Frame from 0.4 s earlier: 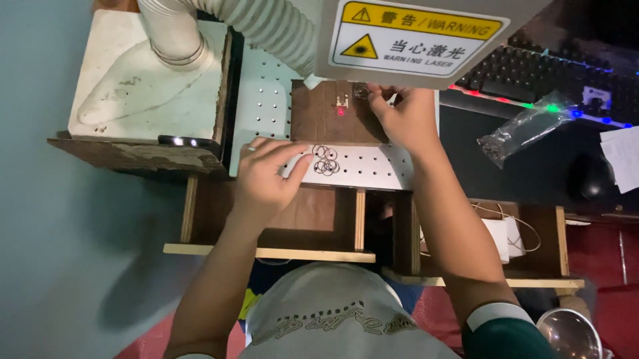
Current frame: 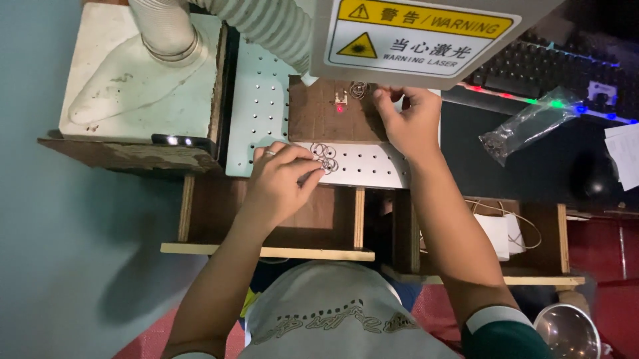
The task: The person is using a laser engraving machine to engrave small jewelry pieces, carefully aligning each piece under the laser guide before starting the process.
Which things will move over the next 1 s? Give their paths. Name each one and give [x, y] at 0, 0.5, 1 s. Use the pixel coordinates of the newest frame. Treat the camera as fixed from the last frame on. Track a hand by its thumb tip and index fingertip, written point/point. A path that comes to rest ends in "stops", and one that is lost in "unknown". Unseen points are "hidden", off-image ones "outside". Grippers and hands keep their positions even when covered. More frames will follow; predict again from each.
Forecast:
small metal ring: [323, 165] [315, 151] [332, 166]
small metal ring: hidden [347, 132] [340, 164]
left hand: [321, 171]/[319, 168] [309, 154]/[310, 151] [327, 170]/[331, 161]
right hand: [381, 93]/[381, 104] [358, 131]/[358, 128] [342, 170]/[348, 161]

